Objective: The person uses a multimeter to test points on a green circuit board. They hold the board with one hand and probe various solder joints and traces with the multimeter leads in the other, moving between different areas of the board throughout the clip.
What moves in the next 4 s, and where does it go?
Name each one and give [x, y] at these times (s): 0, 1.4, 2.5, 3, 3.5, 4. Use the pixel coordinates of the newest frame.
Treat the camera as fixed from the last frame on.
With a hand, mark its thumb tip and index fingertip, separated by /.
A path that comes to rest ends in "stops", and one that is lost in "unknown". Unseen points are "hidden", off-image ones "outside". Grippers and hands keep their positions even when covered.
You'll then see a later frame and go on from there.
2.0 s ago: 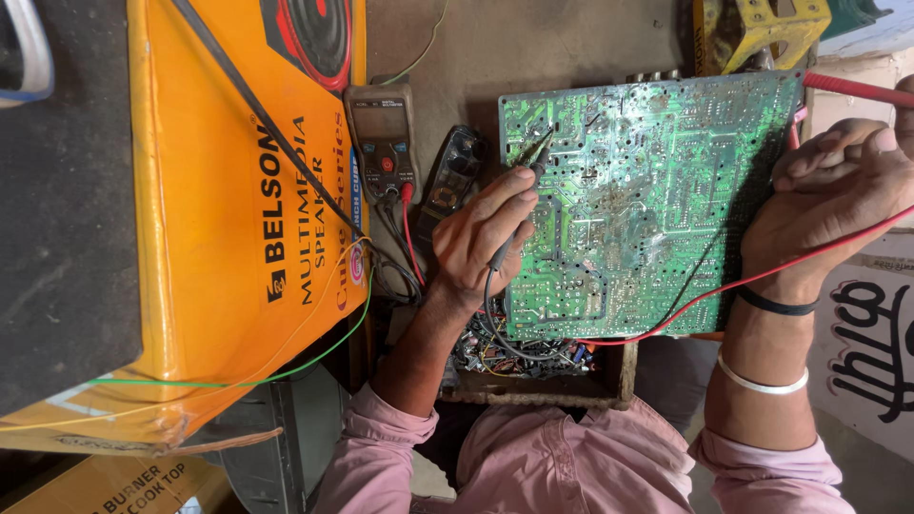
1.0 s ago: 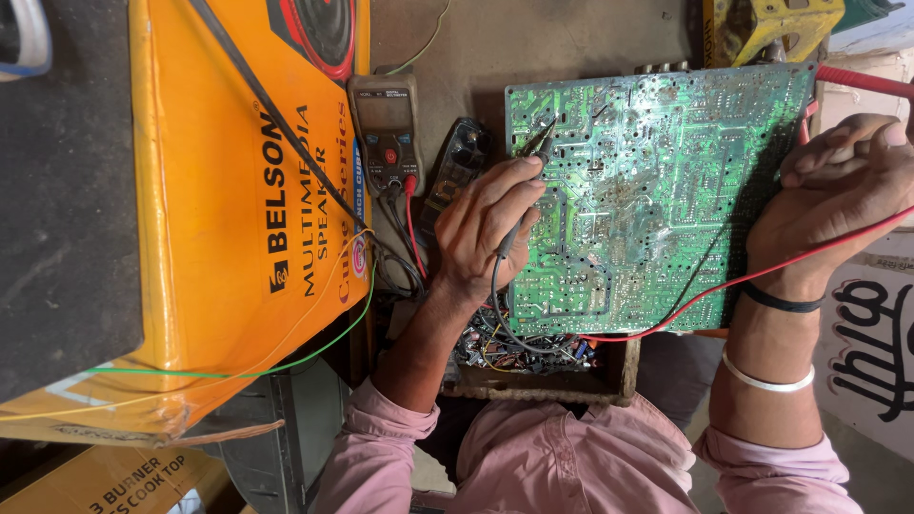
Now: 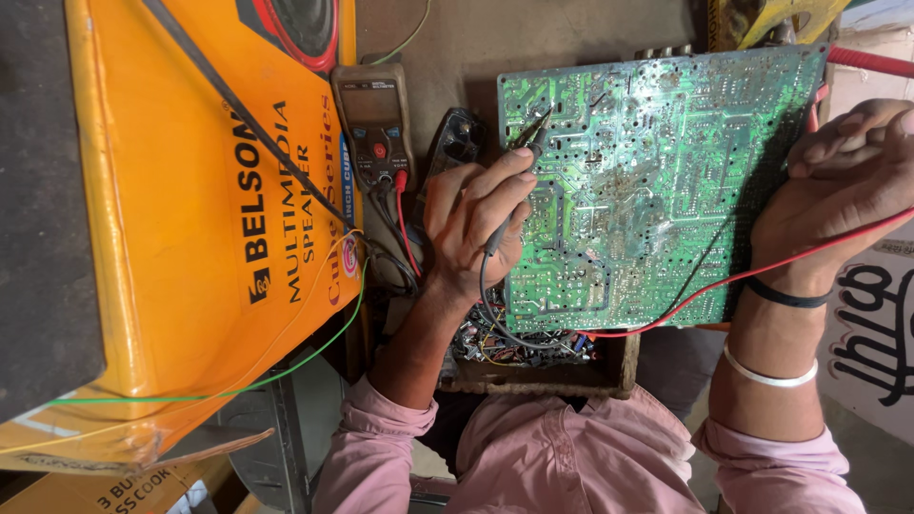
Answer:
black multimeter probe: [516, 190] [492, 198] [534, 227] [437, 178] [470, 197] [473, 201]
red multimeter probe: [885, 66] [867, 61] [855, 64] [850, 65] [838, 55] [837, 61]
left hand: [530, 193]/[527, 176] [490, 204]/[496, 184] [563, 214]/[551, 200] [460, 165]/[450, 145] [502, 170]/[483, 153] [502, 168]/[487, 158]
right hand: [911, 137]/[849, 157] [909, 156]/[850, 148] [901, 183]/[854, 156] [895, 192]/[834, 159] [899, 180]/[827, 167] [883, 196]/[825, 155]

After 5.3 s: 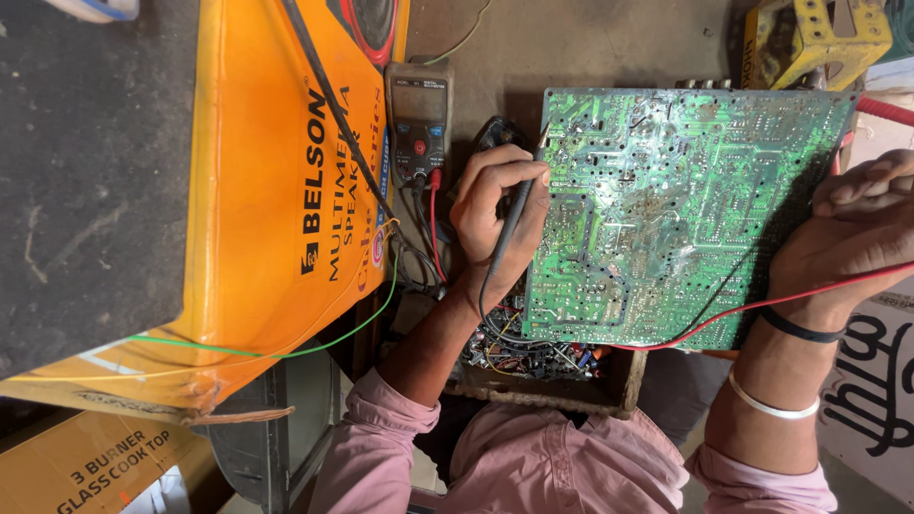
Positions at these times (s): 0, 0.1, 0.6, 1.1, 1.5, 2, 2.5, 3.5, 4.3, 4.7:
black multimeter probe: [517, 208] [516, 209] [518, 208] [519, 213] [524, 226] [525, 220] [525, 221] [527, 227] [527, 227] [521, 238]
left hand: [547, 174]/[537, 164] [547, 174]/[537, 163] [545, 175]/[540, 162] [550, 178]/[543, 168] [555, 203]/[549, 198] [559, 198]/[549, 185] [558, 200]/[549, 189] [560, 207]/[554, 197] [563, 206]/[554, 196] [559, 216]/[552, 211]

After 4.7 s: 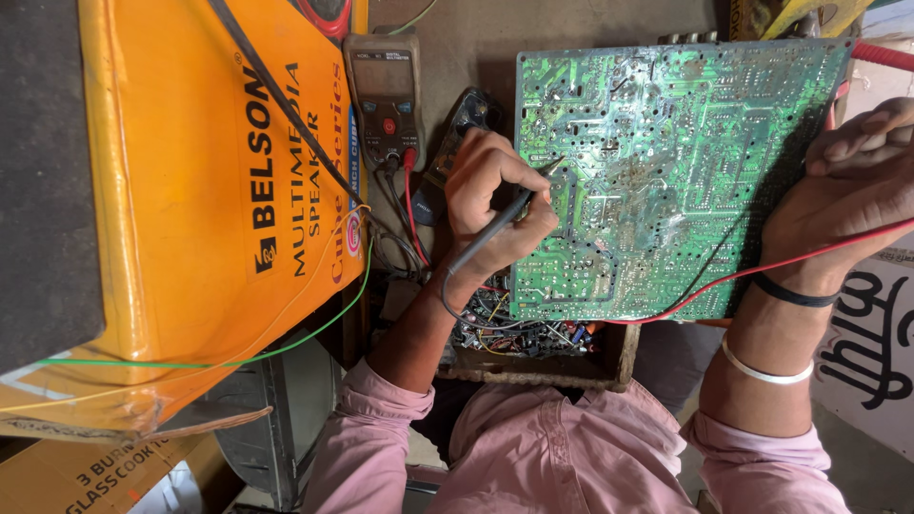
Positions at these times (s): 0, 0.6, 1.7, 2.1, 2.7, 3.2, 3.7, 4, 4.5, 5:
black multimeter probe: [503, 218] [501, 215] [502, 214] [500, 215] [502, 213] [501, 210] [479, 207] [472, 208] [464, 202] [465, 204]
left hand: [543, 193]/[534, 187] [537, 189]/[530, 180] [542, 189]/[531, 179] [540, 190]/[529, 180] [543, 188]/[532, 179] [543, 185]/[531, 176] [528, 181]/[514, 175] [517, 175]/[506, 173] [506, 164]/[495, 158] [509, 171]/[495, 164]
right hand: outside/[862, 156] outside/[868, 150] outside/[868, 145] outside/[867, 145] outside/[867, 150] outside/[873, 151] outside/[862, 153] outside/[860, 153] outside/[860, 153] [913, 187]/[854, 154]

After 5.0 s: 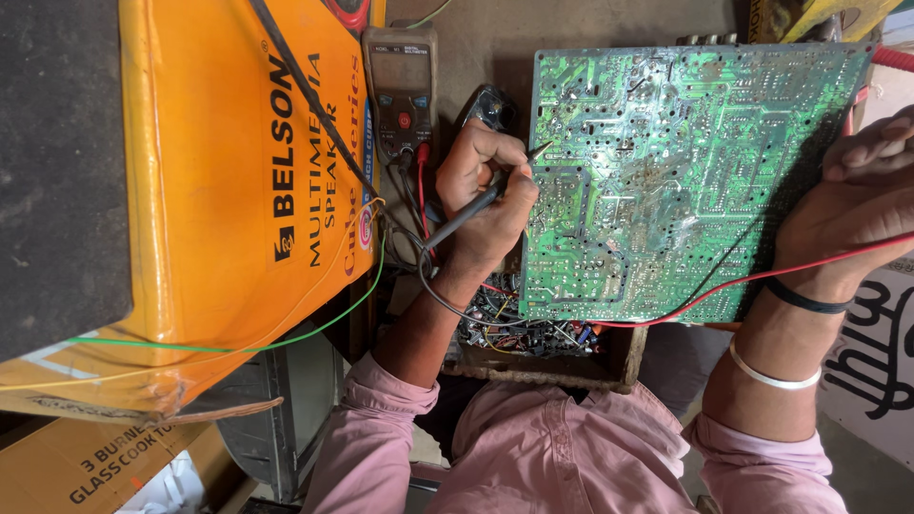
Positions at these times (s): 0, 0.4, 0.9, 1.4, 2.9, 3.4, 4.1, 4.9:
black multimeter probe: [480, 201] [480, 203] [482, 203] [480, 202] [482, 201] [499, 192] [513, 195] [516, 196]
red multimeter probe: [897, 60] [900, 58] outside stops
left hand: [525, 169]/[512, 162] [526, 170]/[514, 162] [526, 170]/[513, 163] [525, 172]/[512, 165] [536, 162]/[518, 163] [574, 188]/[542, 169] [587, 179]/[553, 174] [591, 180]/[555, 182]
right hand: outside/[873, 163] outside/[873, 163] outside/[889, 158] outside/[887, 154] outside/[887, 160] outside/[887, 160] outside/[890, 158] outside/[895, 157]

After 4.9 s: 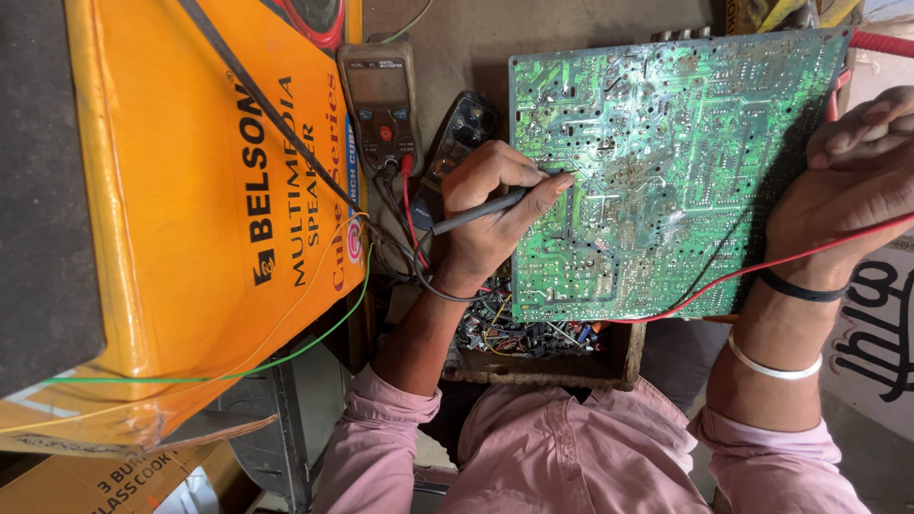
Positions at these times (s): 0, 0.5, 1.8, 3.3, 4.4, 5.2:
red multimeter probe: [887, 44] [886, 48] outside [646, 253] [723, 379] [764, 382]
right hand: [912, 150]/[876, 140] [908, 146]/[876, 138] outside [625, 245]/[630, 219] [705, 367]/[709, 340] [794, 390]/[767, 330]

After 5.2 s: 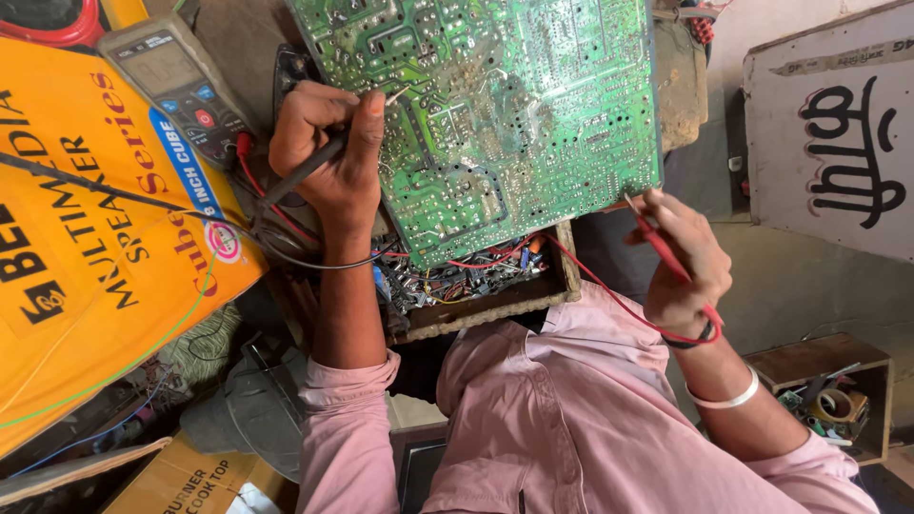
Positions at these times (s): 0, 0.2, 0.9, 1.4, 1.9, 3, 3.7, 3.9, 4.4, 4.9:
red multimeter probe: [668, 256] [665, 263] [705, 267] [640, 189] [615, 200] [584, 230] [610, 217] [647, 209] [535, 205] [540, 202]
left hand: [377, 98]/[349, 120] [377, 100]/[352, 121] [379, 99]/[352, 122] [383, 99]/[349, 122] [382, 99]/[349, 128] [378, 104]/[352, 127] [391, 116]/[362, 128] stops
right hand: [694, 255]/[663, 199] [646, 235]/[641, 204] [699, 241]/[671, 192] [588, 155]/[586, 150] [576, 164]/[567, 157] [553, 181]/[558, 174] [575, 171]/[573, 167] [595, 157]/[589, 159] [484, 179]/[484, 170] [494, 173]/[488, 166]

